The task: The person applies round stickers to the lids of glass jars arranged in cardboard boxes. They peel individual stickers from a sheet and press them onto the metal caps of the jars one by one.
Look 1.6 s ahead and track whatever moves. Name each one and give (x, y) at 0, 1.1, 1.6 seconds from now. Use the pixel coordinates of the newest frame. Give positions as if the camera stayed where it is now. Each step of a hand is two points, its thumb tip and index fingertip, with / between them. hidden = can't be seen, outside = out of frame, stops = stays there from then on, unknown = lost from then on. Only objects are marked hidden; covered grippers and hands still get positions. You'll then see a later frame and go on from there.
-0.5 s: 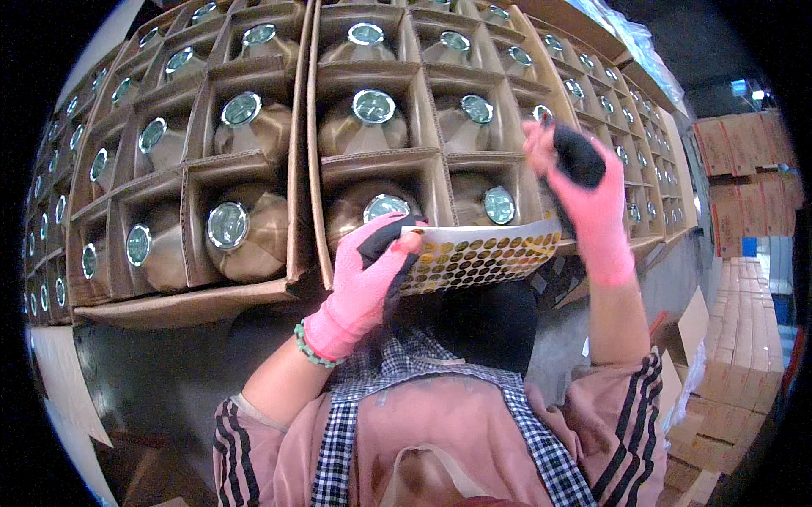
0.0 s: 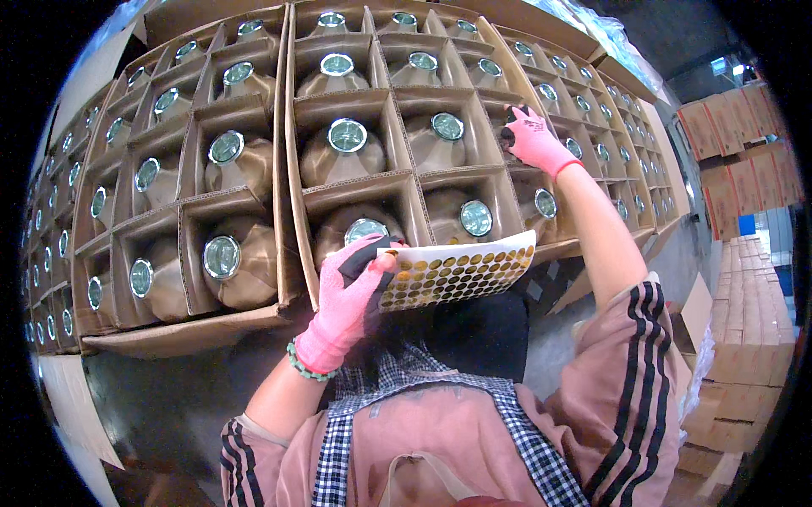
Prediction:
sheet of round gold stickers: (457, 274) (424, 277) (423, 291)
left hand: (393, 257)/(401, 251) (403, 265)/(408, 251) (407, 269)/(410, 250)
right hand: (512, 144)/(511, 134) (438, 281)/(430, 245) (431, 271)/(411, 247)

